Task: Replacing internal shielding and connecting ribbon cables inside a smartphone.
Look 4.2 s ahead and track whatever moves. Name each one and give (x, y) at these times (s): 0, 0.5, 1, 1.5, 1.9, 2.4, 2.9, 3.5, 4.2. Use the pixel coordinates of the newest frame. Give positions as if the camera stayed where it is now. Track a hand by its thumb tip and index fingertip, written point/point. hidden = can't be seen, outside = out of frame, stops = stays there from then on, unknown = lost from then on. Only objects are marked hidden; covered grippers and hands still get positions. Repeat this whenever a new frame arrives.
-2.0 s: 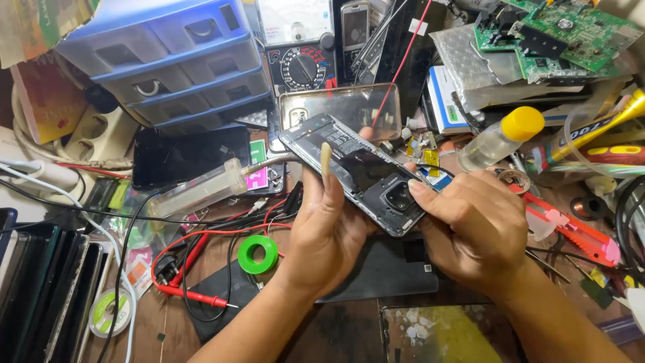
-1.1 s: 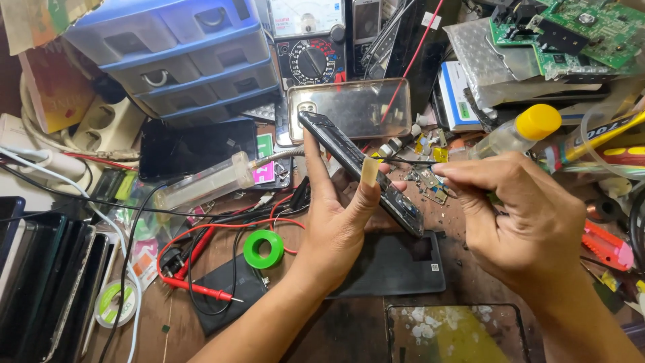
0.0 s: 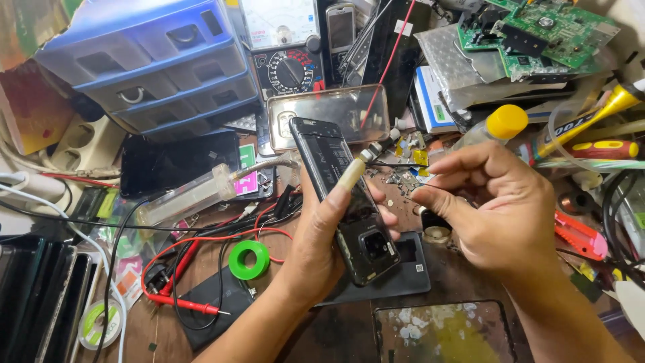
black smartphone with back cover removed: (346, 200) (364, 213) (375, 220) (361, 213) (359, 208) (337, 178) (345, 171) stops
key ring with black fob and SIM ejector pin: (435, 222) (438, 217) (436, 217) (420, 214) (428, 201) (437, 223) (428, 221) (427, 223) (422, 225)
left hand: (343, 190)/(345, 161) (371, 231)/(402, 205) (377, 241)/(407, 238) (344, 223)/(400, 205) (340, 211)/(397, 201) (325, 167)/(341, 157) (354, 176)/(331, 146) (358, 181)/(327, 148) (364, 180)/(313, 138)
right hand: (411, 193)/(436, 169) (416, 167)/(427, 171) (415, 168)/(421, 171) (399, 198)/(409, 159) (419, 170)/(422, 166) (403, 211)/(410, 217) (394, 211)/(393, 217) (393, 213)/(395, 216) (389, 213)/(390, 214)

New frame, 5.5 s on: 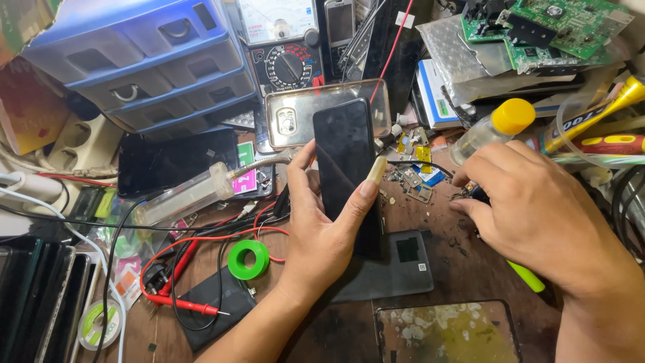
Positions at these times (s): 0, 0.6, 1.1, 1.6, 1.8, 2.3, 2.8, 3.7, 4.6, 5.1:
black smartphone with back cover removed: (347, 175) (342, 171) (346, 171) (349, 167) (351, 167) (348, 166) (316, 156) (287, 148) (306, 168) (409, 205)
key ring with black fob and SIM ejector pin: (478, 195) (491, 205) (491, 205) (491, 205) (491, 205) (491, 205) (491, 205) (491, 205) (491, 205) hidden
small black SIM card tray: hidden hidden hidden hidden (382, 219) (375, 218) (386, 198) hidden hidden hidden
left hand: (366, 183)/(319, 142) (370, 189)/(302, 138) (376, 193)/(300, 142) (376, 188)/(300, 142) (373, 189)/(306, 138) (372, 188)/(305, 135) (349, 174)/(271, 126) (319, 164)/(243, 129) (343, 199)/(278, 131) (418, 275)/(393, 159)
right hand: (462, 211)/(470, 185) (388, 226)/(374, 205) (391, 224)/(381, 213) (390, 221)/(384, 212) (396, 224)/(383, 205) (376, 225)/(380, 221) (397, 196)/(393, 192) (405, 240)/(400, 235) (395, 235)/(403, 235) (398, 192)/(386, 190)

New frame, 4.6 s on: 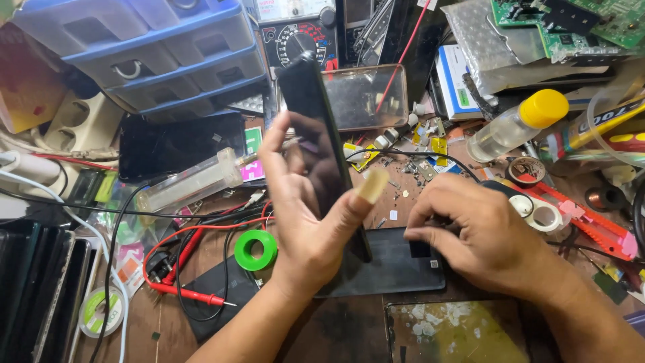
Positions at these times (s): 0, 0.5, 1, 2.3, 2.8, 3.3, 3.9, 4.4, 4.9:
black smartphone with back cover removed: (322, 156) (436, 201) (310, 167) (416, 204) (446, 241) (473, 273) (387, 227) (413, 239) (409, 239)
small black SIM card tray: hidden hidden hidden (418, 131) (450, 172) (489, 224) (387, 158) (419, 172) (414, 169)
left hand: (364, 192)/(292, 116) (445, 277)/(417, 150) (322, 194)/(326, 121) (430, 264)/(408, 167) (461, 310)/(519, 295) (446, 241)/(482, 231) (365, 286)/(404, 169) (394, 219)/(416, 181) (390, 223)/(415, 181)
right hand: (408, 230)/(417, 230) (414, 185)/(401, 182) (419, 217)/(398, 190) (443, 116)/(429, 122) (282, 180)/(241, 125) (264, 173)/(255, 149) (263, 171)/(258, 139) (258, 156)/(220, 121) (254, 149)/(238, 127)

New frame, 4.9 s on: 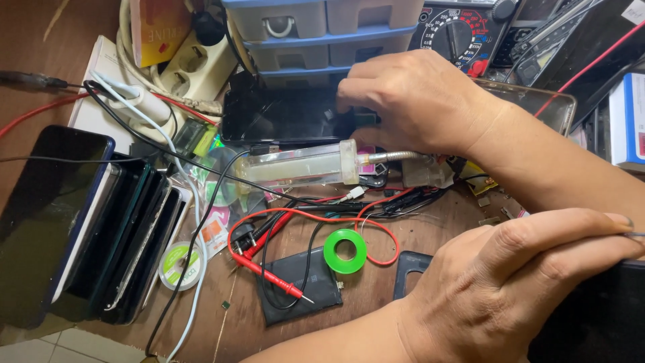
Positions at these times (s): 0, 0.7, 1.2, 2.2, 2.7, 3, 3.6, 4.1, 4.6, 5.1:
black smartphone with back cover removed: (597, 318) outside outside outside outside outside outside outside (615, 362) (610, 355)
small black SIM card tray: (633, 234) outside outside outside outside outside outside outside outside outside
left hand: (567, 286)/(625, 248) (600, 333)/outside (609, 357)/outside outside outside outside outside outside outside outside
right hand: (361, 137)/(353, 110) (402, 196)/(404, 175) (364, 195)/(368, 165) (389, 171)/(405, 170) (392, 148)/(395, 157) (393, 160)/(367, 165) (380, 166)/(384, 172) (360, 179)/(350, 171) (367, 173)/(378, 175) (365, 183)/(349, 165)

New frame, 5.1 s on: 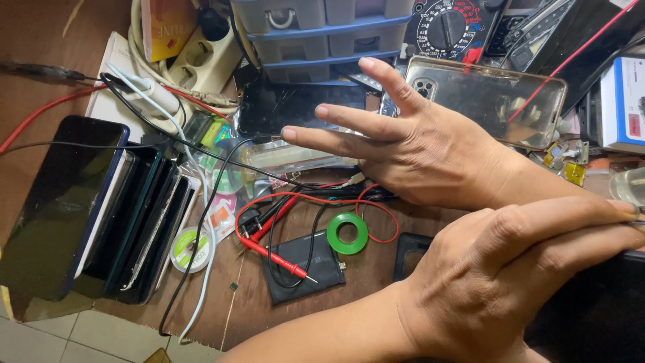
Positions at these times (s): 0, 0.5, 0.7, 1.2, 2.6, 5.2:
black smartphone with back cover removed: (592, 308) (591, 307) (595, 307) (591, 305) (581, 270) (608, 278)
small black SIM card tray: (638, 219) (638, 217) (644, 219) (636, 213) (599, 171) hidden
pink and green wipe packet: hidden (373, 130) (376, 129) hidden hidden (386, 150)
left hand: outside/(630, 240) outside/(627, 233) outside/(630, 234) outside/(626, 227) (595, 324)/(586, 188) (611, 326)/(600, 191)
right hand: (366, 169)/(351, 153) (375, 147)/(387, 161) (371, 151)/(369, 158) (356, 168)/(315, 149) (563, 138)/(527, 128) (547, 159)/(505, 124)

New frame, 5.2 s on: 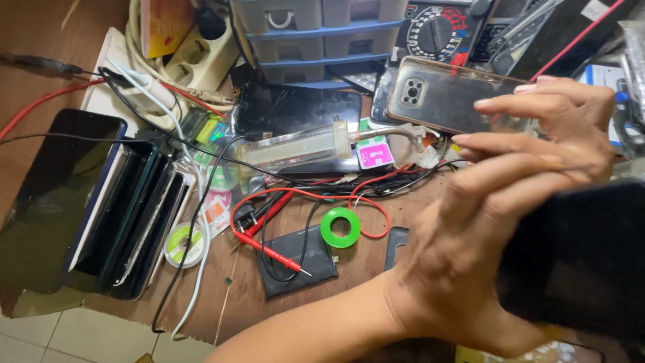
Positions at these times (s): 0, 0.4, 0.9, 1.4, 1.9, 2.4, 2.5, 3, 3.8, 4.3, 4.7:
black smartphone with back cover removed: (574, 262) (465, 177) (461, 186) (459, 188) (472, 214) (486, 220) (495, 213) (537, 198) (488, 284) (502, 280) (499, 273)
small black SIM card tray: hidden hidden hidden (520, 151) (524, 163) (532, 165) (531, 166) (571, 160) (552, 169) (536, 174) (524, 186)
left hand: (577, 306)/(567, 184) (530, 199)/(503, 131) (529, 205)/(504, 145) (510, 205)/(500, 149) (523, 227)/(512, 173) (539, 241)/(531, 181) (545, 245)/(535, 181) (575, 266)/(560, 159) (456, 329)/(525, 244) (483, 352)/(522, 241) (512, 185)/(519, 158)
right hand: (524, 159)/(487, 127) (555, 143)/(566, 135) (527, 121)/(542, 114) (539, 146)/(551, 136) (534, 173)/(538, 159) (536, 170)/(538, 163) (535, 172)/(536, 166) (585, 160)/(591, 155) (566, 160)/(577, 155) (544, 166)/(551, 159) (527, 177)/(532, 167)

